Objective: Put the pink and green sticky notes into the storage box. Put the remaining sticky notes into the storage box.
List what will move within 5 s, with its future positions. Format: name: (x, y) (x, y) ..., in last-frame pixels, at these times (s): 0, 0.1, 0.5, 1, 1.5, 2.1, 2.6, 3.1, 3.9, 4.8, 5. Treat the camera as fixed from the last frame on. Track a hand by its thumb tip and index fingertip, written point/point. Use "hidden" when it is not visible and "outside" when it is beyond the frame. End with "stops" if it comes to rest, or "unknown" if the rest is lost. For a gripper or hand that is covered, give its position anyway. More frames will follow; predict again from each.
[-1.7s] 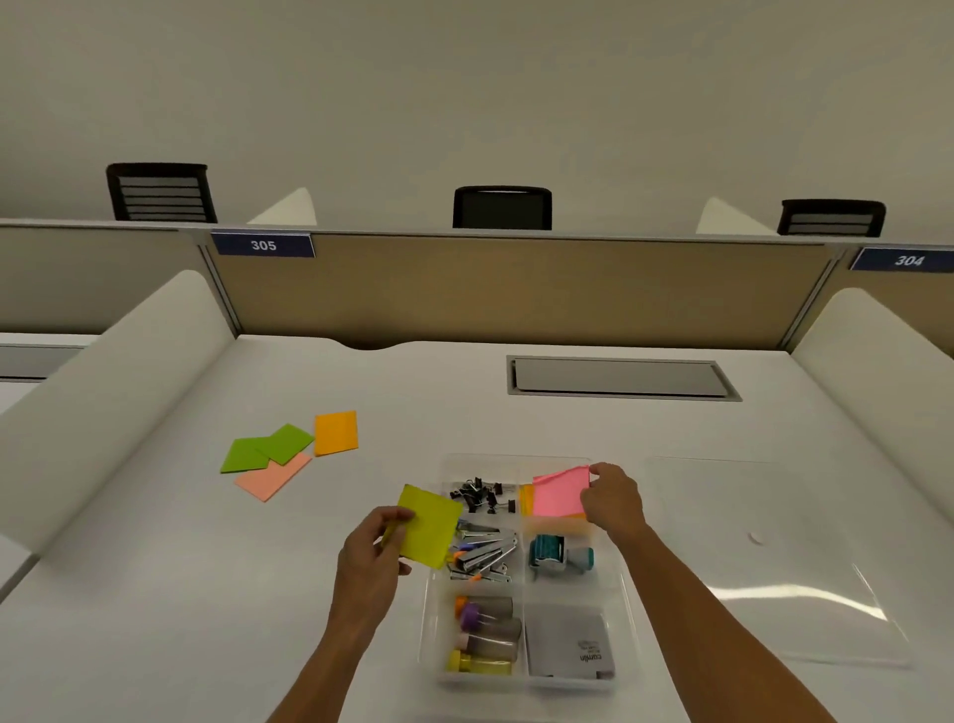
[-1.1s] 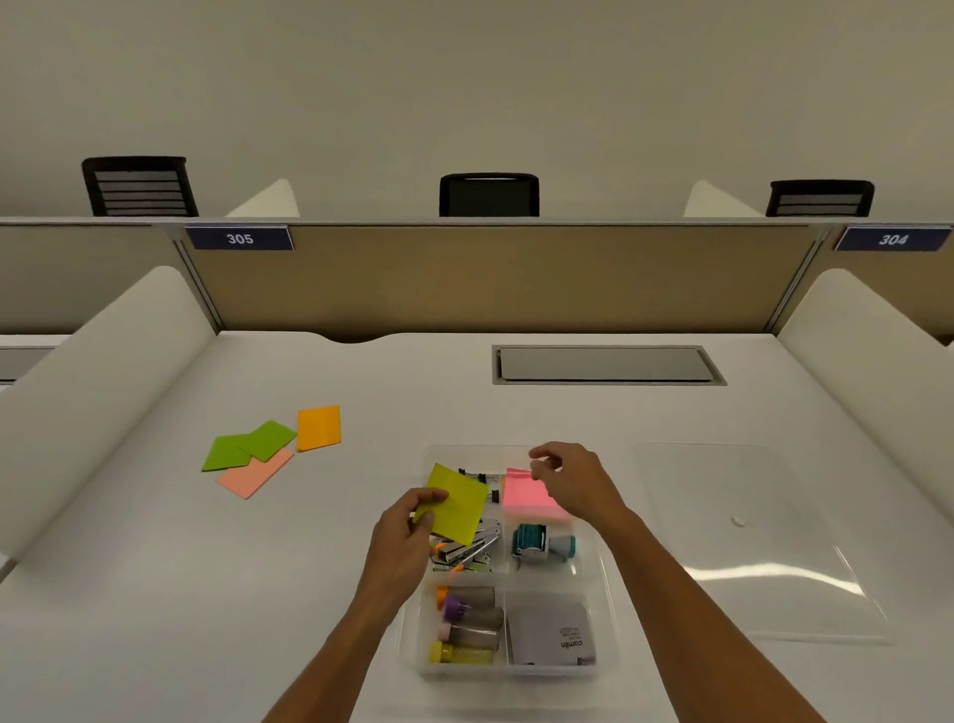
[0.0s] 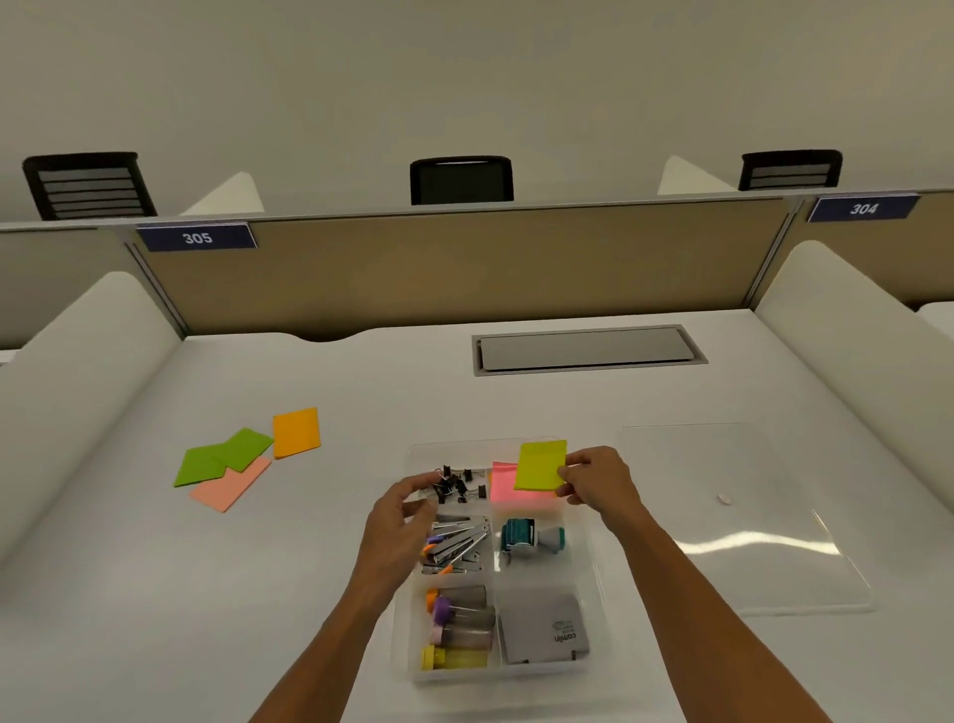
yellow-green sticky note pad: (541, 465) (536, 469) (524, 482) stops
green sticky note pad: (200, 465) (200, 465) (200, 465) (200, 465) (200, 465) (200, 465) (200, 465) (208, 455) (230, 463) (236, 480) (235, 479)
green sticky note pad: (243, 449) (243, 449) (243, 449) (243, 449) (243, 449) (243, 449) (243, 449) (243, 449) (255, 477) (259, 497) (261, 501)
salmon pink sticky note pad: (230, 486) (230, 486) (230, 486) (230, 486) (230, 486) (230, 486) (230, 486) (245, 481) (232, 499) (227, 518) (226, 517)
orange sticky note pad: (295, 432) (295, 432) (295, 432) (295, 432) (295, 432) (295, 432) (295, 432) (289, 425) (285, 458) (304, 505) (305, 509)
left hand: (432, 497)/(439, 472) (429, 498)/(432, 473) (389, 513)/(388, 486) (338, 514)/(336, 488) (241, 515)/(233, 492) (224, 499)/(191, 480) (246, 487)/(194, 458) (246, 488)/(219, 448) (243, 490)/(229, 468) (242, 506)/(212, 485) (238, 505)/(212, 489)
right hand: (565, 473)/(566, 465) (562, 476)/(560, 467) (552, 500)/(555, 492) (487, 459)/(497, 447) (375, 444)/(385, 430) (296, 464)/(306, 443) (276, 457)/(290, 434) (245, 446)/(285, 411) (268, 488)/(281, 415) (261, 505)/(280, 464) (268, 501)/(285, 468)

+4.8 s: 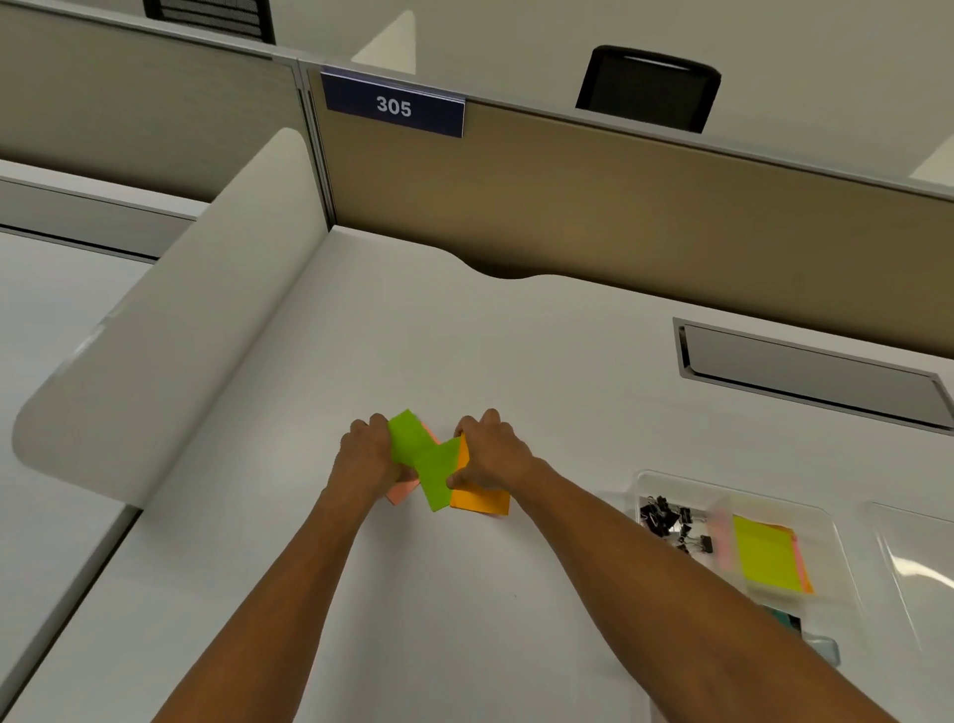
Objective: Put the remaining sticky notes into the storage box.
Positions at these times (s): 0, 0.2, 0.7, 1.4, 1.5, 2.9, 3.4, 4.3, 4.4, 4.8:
green sticky note pad: (408, 438) (411, 440) (406, 472) (473, 492) (497, 497) (833, 557) (806, 563) (786, 572) stops
green sticky note pad: (438, 471) (443, 477) (469, 490) (567, 515) (599, 513) outside outside (889, 568) (876, 559) (800, 540)
salmon pink sticky note pad: (402, 486) (405, 488) (424, 459) (493, 466) (518, 470) (862, 583) (835, 578) (746, 552) stops
orange sticky note pad: (479, 487) (481, 494) (502, 516) (590, 553) (613, 554) (921, 657) (900, 647) (861, 609) (852, 595) (800, 568)
left hand: (419, 476)/(382, 437) (418, 476)/(386, 446) (380, 485)/(377, 464) (451, 500)/(451, 480) (476, 505)/(476, 483) (811, 530)/(807, 524) (782, 532)/(784, 537) (759, 522)/(767, 510) (746, 520)/(758, 510) (711, 524)/(729, 517)
right hand: (444, 484)/(460, 434) (453, 481)/(468, 442) (504, 483)/(503, 462) (603, 534)/(607, 513) (638, 533)/(645, 518) outside outside (933, 594)/(933, 571) (919, 575)/(913, 547) (851, 542)/(836, 513)

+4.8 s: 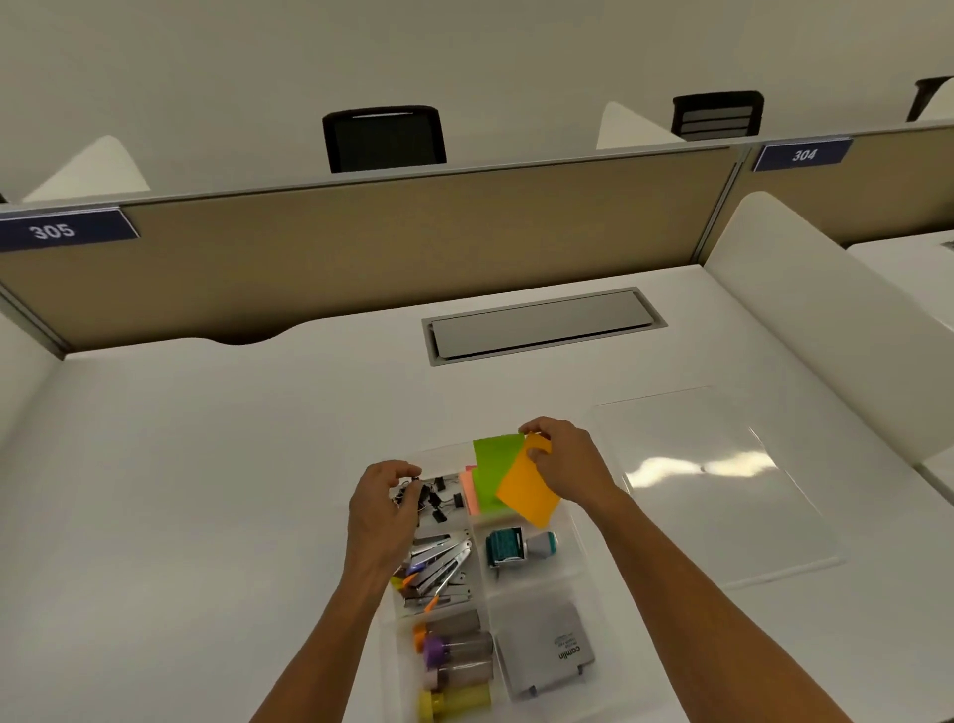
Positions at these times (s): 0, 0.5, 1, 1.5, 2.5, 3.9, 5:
green sticky note pad: (498, 462) (496, 470) (495, 475) (488, 466) (492, 456) (511, 482) (481, 492)
orange sticky note pad: (529, 483) (524, 485) (527, 488) (519, 475) (520, 465) (575, 434) (515, 470)
left hand: (414, 482)/(421, 470) (404, 486)/(411, 473) (403, 488)/(408, 476) (397, 491)/(401, 479) (469, 476)/(481, 448) (498, 478)/(509, 471) (446, 495)/(451, 481)
right hand: (532, 446)/(522, 428) (534, 456)/(526, 416) (532, 453)/(510, 433) (531, 436)/(538, 418) (543, 425)/(542, 431) (611, 421)/(610, 424) (540, 483)/(544, 459)

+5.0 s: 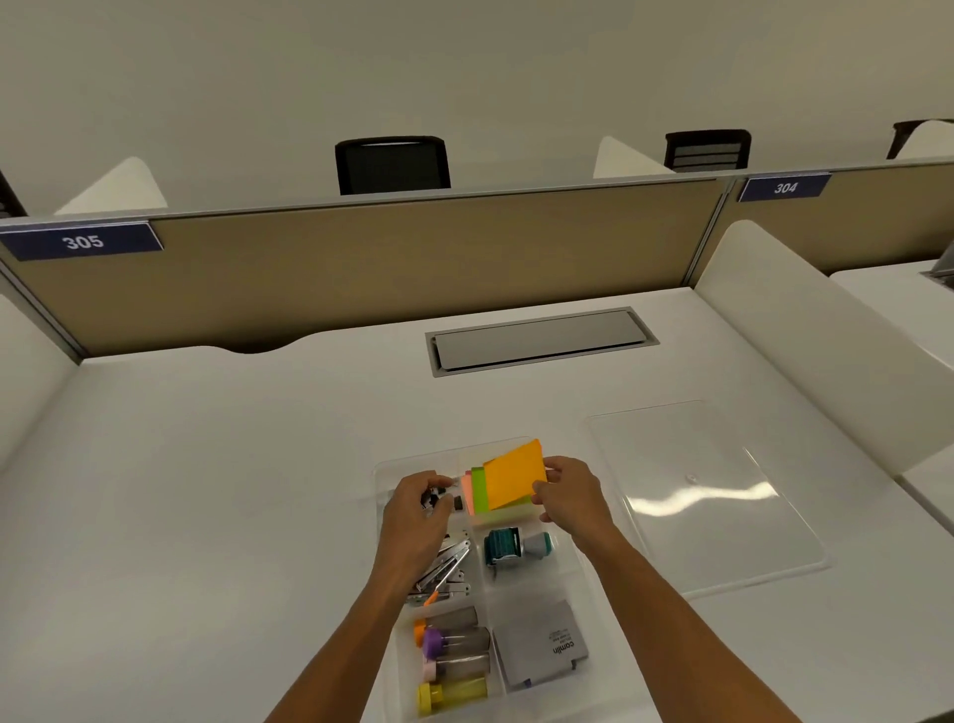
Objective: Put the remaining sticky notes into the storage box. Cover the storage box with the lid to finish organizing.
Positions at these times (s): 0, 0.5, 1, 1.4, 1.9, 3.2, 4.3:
orange sticky note pad: (514, 473) (502, 490) stops
clear plastic lid: (699, 489) (699, 489) (699, 489) (699, 489) (699, 489) (682, 521) (641, 421)
left hand: (448, 493)/(453, 480) (430, 514)/(433, 498) (430, 584)/(434, 558) (435, 590)/(436, 560) (431, 588)/(427, 559) (434, 587)/(432, 558) (497, 574)/(485, 535)
right hand: (537, 484)/(542, 463) (530, 483)/(539, 461) (560, 530)/(564, 504) (560, 547)/(566, 516) (621, 558)/(628, 536) (690, 547)/(699, 563) (815, 476)/(793, 486)

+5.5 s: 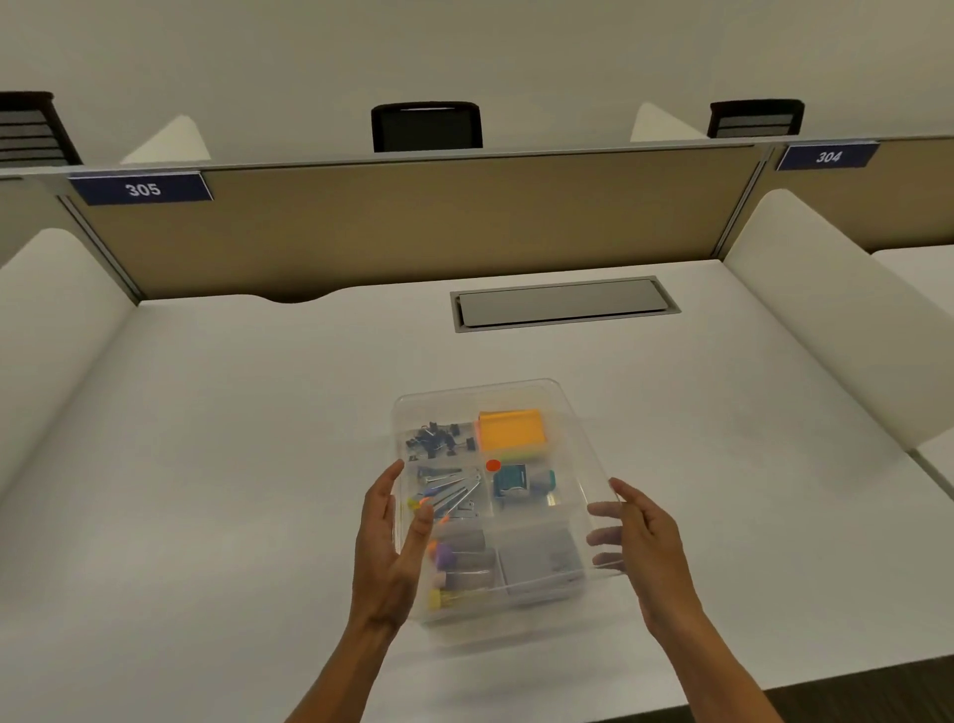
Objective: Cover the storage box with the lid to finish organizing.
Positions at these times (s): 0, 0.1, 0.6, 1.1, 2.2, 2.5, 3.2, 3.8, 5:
left hand: (428, 505)/(403, 462) (429, 511)/(406, 469) (434, 521)/(411, 480) (433, 527)/(407, 488) (407, 527)/(391, 497) (409, 521)/(400, 522) (411, 514)/(397, 525) (457, 459)/(424, 415) (465, 445)/(446, 403)
right hand: (623, 503)/(612, 478) (623, 510)/(609, 484) (595, 516)/(600, 492) (591, 526)/(593, 504) (580, 505)/(580, 515) (580, 498)/(584, 530) (572, 498)/(584, 481) (508, 452)/(539, 413) (501, 434)/(532, 391)

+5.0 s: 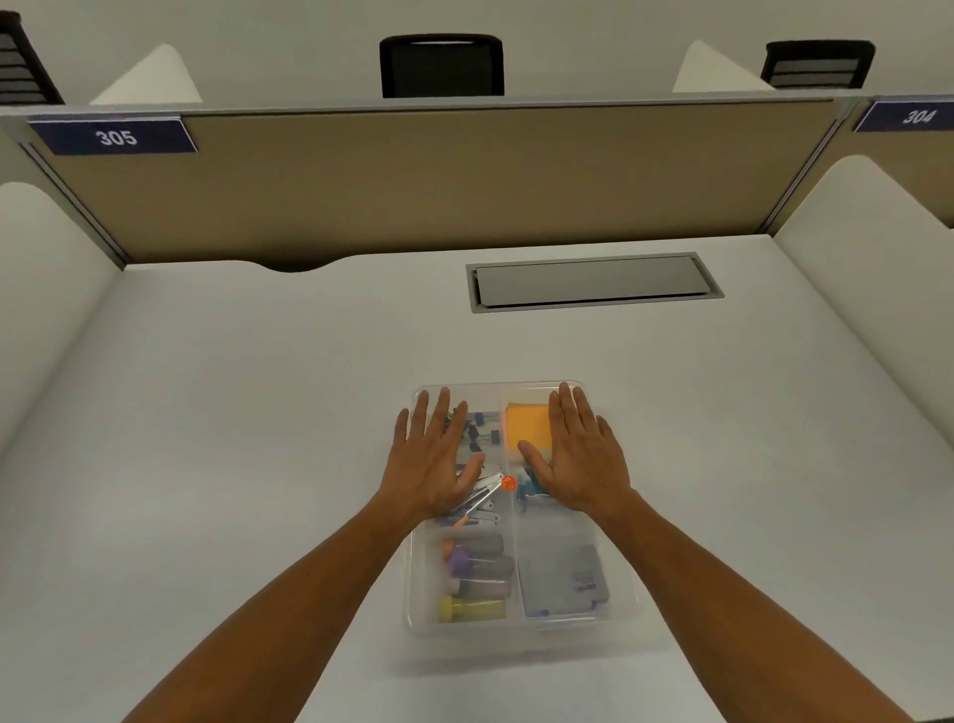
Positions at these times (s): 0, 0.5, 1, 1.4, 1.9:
left hand: (482, 453)/(461, 401) (483, 447)/(462, 399) (480, 444)/(462, 405) (475, 451)/(452, 406) (477, 485)/(451, 438)
right hand: (523, 442)/(558, 391) (522, 437)/(555, 390) (526, 437)/(555, 397) (544, 459)/(561, 425) (555, 495)/(572, 452)

